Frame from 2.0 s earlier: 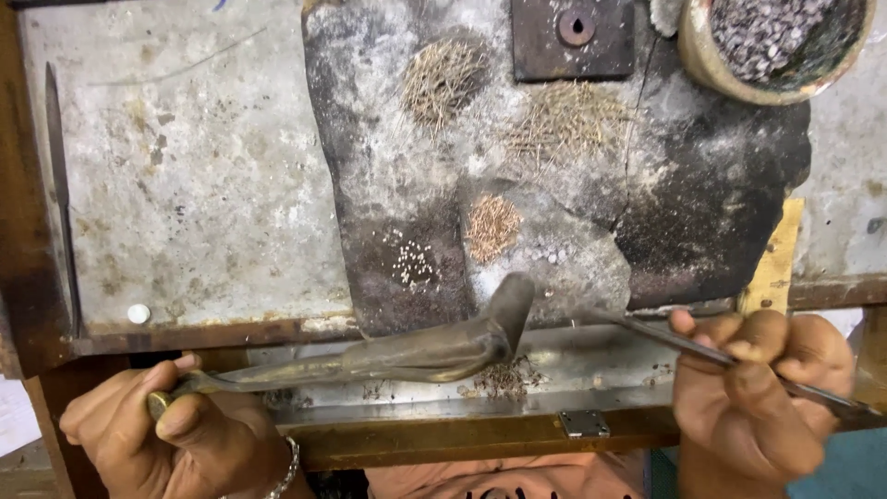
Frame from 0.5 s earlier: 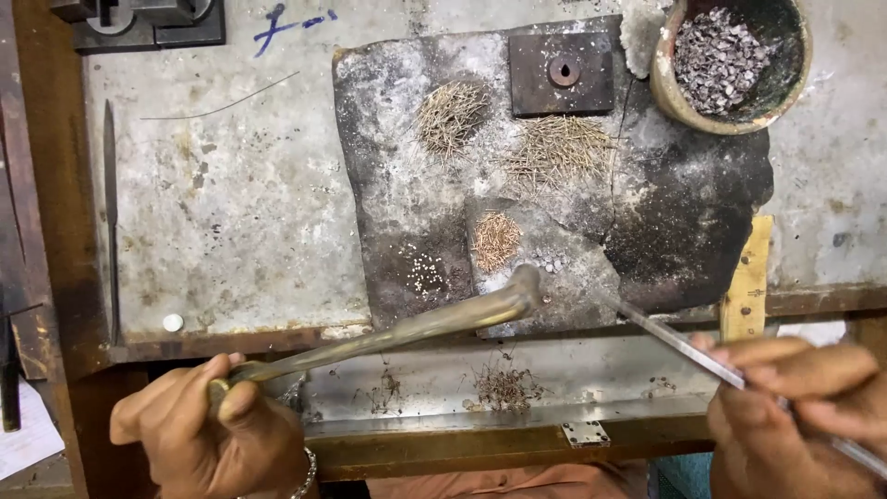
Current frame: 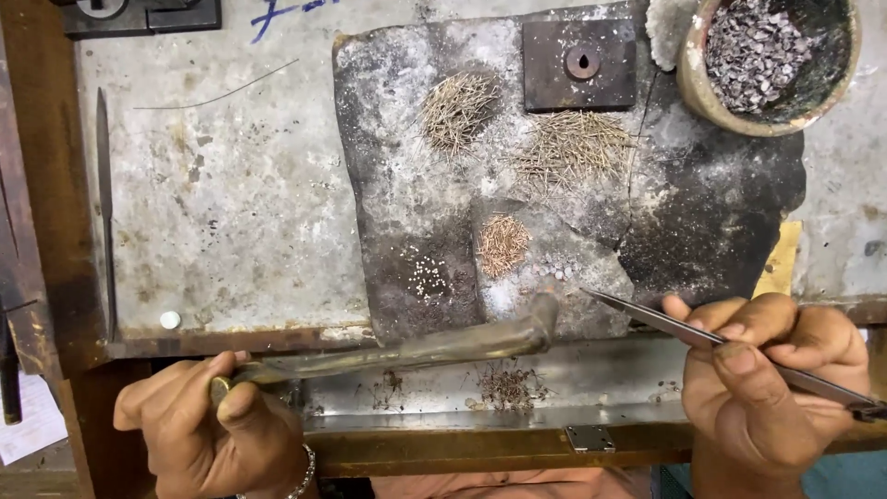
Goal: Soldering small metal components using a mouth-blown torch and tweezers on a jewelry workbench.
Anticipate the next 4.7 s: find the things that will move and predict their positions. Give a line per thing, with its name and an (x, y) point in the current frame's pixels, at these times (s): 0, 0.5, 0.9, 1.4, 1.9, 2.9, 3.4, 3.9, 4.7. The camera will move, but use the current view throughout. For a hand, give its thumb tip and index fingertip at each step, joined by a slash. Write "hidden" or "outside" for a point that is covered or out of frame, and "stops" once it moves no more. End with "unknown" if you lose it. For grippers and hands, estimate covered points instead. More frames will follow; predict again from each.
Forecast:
brass soldering torch: (395, 355) (401, 368) (408, 374) (406, 379) (406, 376) (407, 376) (380, 375) (349, 358) (309, 307)
long steel tweezers: (735, 349) (729, 343) (724, 356) (719, 356) (719, 356) (720, 357) (719, 356) (723, 353) (641, 473)
left hand: (237, 386)/(226, 366) (236, 386)/(230, 362) (237, 391)/(235, 364) (224, 390)/(228, 364) (226, 389)/(228, 365) (232, 389)/(234, 364) (207, 397)/(208, 369) (185, 404)/(190, 374) (150, 414)/(144, 377)
right hand: (733, 353)/(777, 360) (738, 350)/(773, 344) (739, 357)/(766, 360) (727, 361)/(757, 366) (727, 360)/(756, 364) (727, 361)/(756, 365) (727, 363)/(758, 364) (733, 358)/(763, 356) (616, 463)/(639, 478)

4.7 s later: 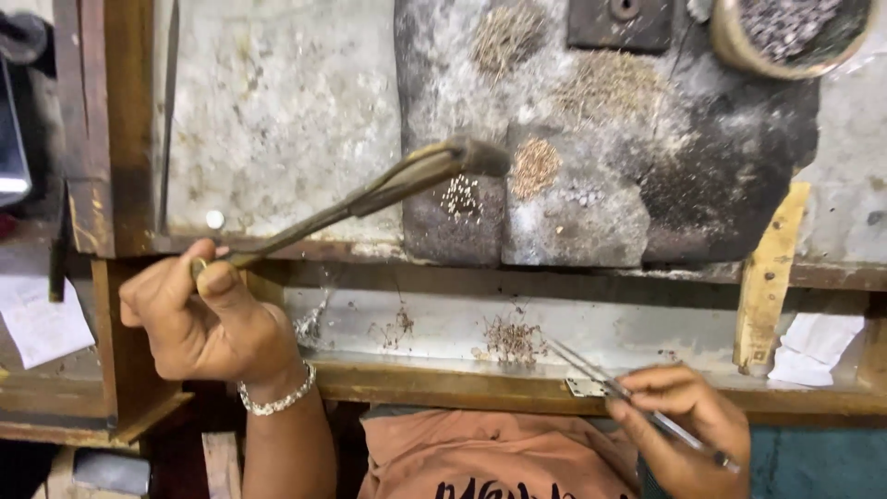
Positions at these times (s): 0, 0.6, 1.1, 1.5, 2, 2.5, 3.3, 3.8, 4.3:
brass soldering torch: (353, 207) (360, 242) (359, 246) (367, 247) (411, 250) (399, 272) (414, 280) (413, 287) (415, 288)
long steel tweezers: (640, 405) (776, 389) (771, 211) (768, 226) (728, 320) (709, 299) (693, 295) stops
left hand: (212, 269)/(202, 248) (212, 275)/(212, 258) (214, 273)/(217, 262) (220, 279)/(221, 261) (272, 271)/(267, 259) (259, 275)/(252, 262) (271, 272)/(261, 263) stops
right hand: (617, 396)/(639, 408) (846, 411)/(822, 388) (711, 202)/(781, 216) (704, 211)/(767, 231) (702, 330)/(771, 338) (698, 311)/(741, 315) (687, 306)/(730, 308) stops

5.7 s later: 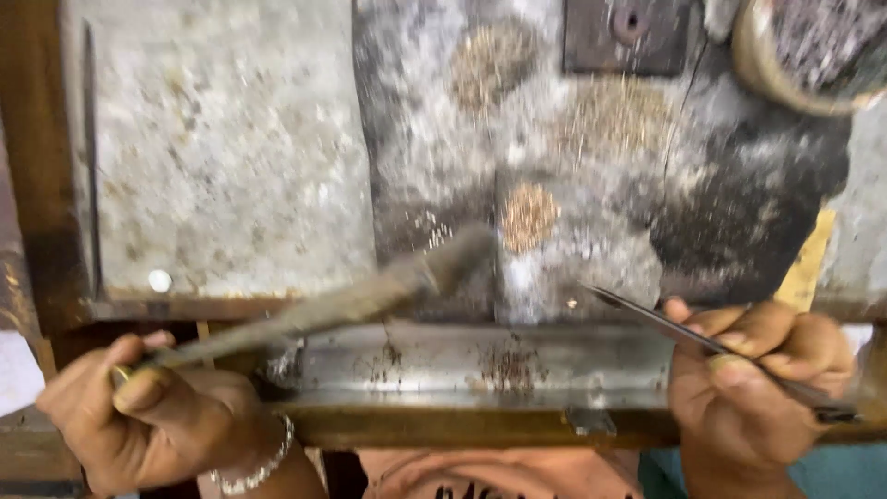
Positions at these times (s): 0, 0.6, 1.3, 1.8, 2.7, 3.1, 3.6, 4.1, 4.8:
brass soldering torch: (319, 313) (302, 280) (343, 328) (376, 348) (365, 341) (355, 327) (354, 321) (350, 318) (362, 319)
long steel tweezers: (721, 352) (674, 462) (685, 372) (705, 383) (710, 390) (796, 305) (819, 196) (823, 234) (797, 308)
left hand: (127, 381)/(137, 346) (118, 387)/(123, 342) (147, 385)/(157, 348) (193, 374)/(191, 342) (179, 375)/(180, 342) (166, 363)/(171, 343) (171, 368)/(175, 338) (166, 363)/(176, 337) (175, 368)/(175, 340)
right hand: (725, 365)/(765, 371) (638, 471)/(697, 475) (659, 384)/(715, 398) (686, 393)/(744, 398) (706, 407)/(765, 408) (803, 321)/outside (797, 174)/(868, 204) (776, 224)/(850, 231) (790, 319)/(849, 331)

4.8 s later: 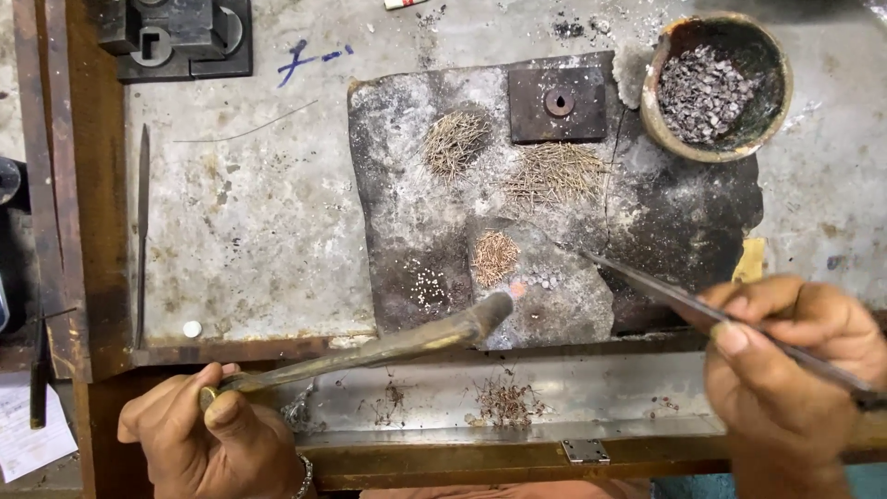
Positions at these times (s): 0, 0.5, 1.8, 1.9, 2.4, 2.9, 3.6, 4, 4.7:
brass soldering torch: (367, 355) (393, 370) (396, 386) (395, 384) (397, 382) (396, 384) (371, 382) (357, 379) (343, 351)
long steel tweezers: (732, 327) (689, 366) (673, 371) (674, 371) (673, 371) (674, 370) (675, 371) (675, 370) (632, 457)
left hand: (215, 394)/(213, 375) (245, 393)/(243, 371) (242, 402)/(233, 379) (247, 402)/(233, 381) (247, 398)/(239, 378) (245, 397)/(240, 376) (210, 401)/(224, 375) (196, 406)/(209, 380) (197, 406)/(201, 384)
right hand: (728, 338)/(774, 344) (676, 380)/(716, 383) (666, 384)/(705, 388) (666, 385)/(705, 388) (666, 383)/(705, 390) (666, 384)/(704, 386) (666, 385)/(702, 386) (664, 383)/(703, 387) (601, 454)/(637, 459)

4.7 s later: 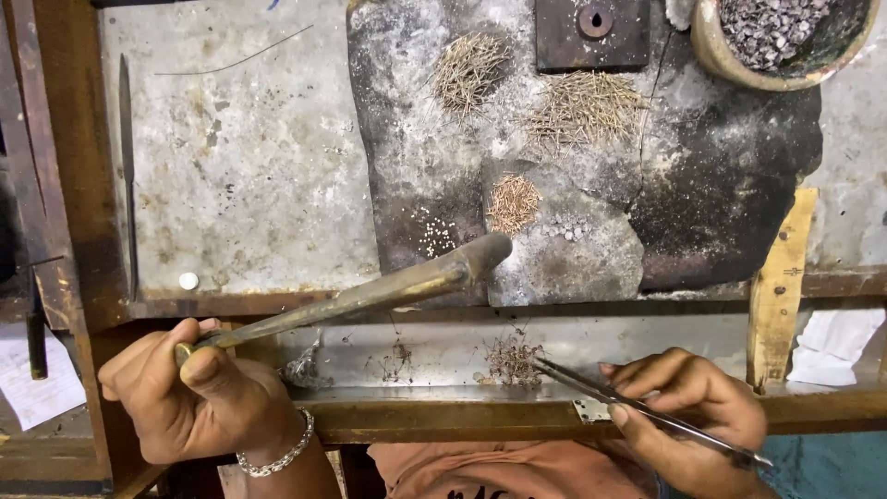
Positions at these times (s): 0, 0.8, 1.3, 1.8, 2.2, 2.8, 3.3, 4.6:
brass soldering torch: (346, 302) (301, 279) (283, 291) (292, 259) (343, 281) (350, 290) (367, 299) (353, 297)
long steel tweezers: (651, 413) (557, 403) (602, 400) (675, 394) (673, 356) (670, 343) (678, 352) (666, 353)
left hand: (192, 357)/(197, 335) (156, 381)/(159, 341) (109, 399)/(154, 341) (87, 352)/(104, 310) (170, 324)/(163, 302) (165, 327)/(165, 299) (190, 327)/(191, 302) (168, 329)/(172, 303)
right hand: (618, 409)/(657, 415) (543, 439)/(551, 438) (547, 444)/(545, 421) (724, 463)/(730, 430) (648, 365)/(701, 372) (644, 365)/(697, 363) (652, 365)/(690, 361) (643, 367)/(688, 364)

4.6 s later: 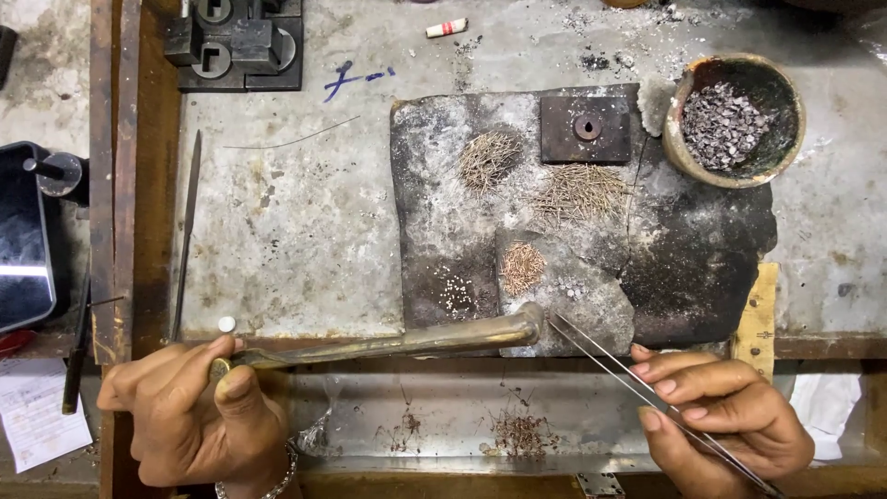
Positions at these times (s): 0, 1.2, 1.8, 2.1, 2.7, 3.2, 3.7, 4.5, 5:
brass soldering torch: (388, 347) (411, 349) (396, 338) (384, 336) (394, 346) (438, 351) (419, 344) (399, 337) (410, 354)
long steel tweezers: (665, 408) (672, 427) (717, 427) (687, 399) (707, 418) (721, 429) (709, 416) (705, 421) (712, 422)
left hand: (235, 369)/(232, 346) (256, 364)/(253, 342) (247, 364)/(238, 344) (234, 363)/(227, 346) (243, 366)/(235, 346) (297, 365)/(286, 343) (283, 360)/(268, 343) (249, 367)/(237, 345) (265, 374)/(251, 351)
right hand: (646, 421)/(684, 418) (711, 478)/(676, 454) (686, 427)/(740, 429) (653, 404)/(707, 404) (676, 414)/(732, 422) (686, 419)/(744, 428) (679, 419)/(732, 418) (683, 425)/(741, 432) (694, 424)/(752, 422)

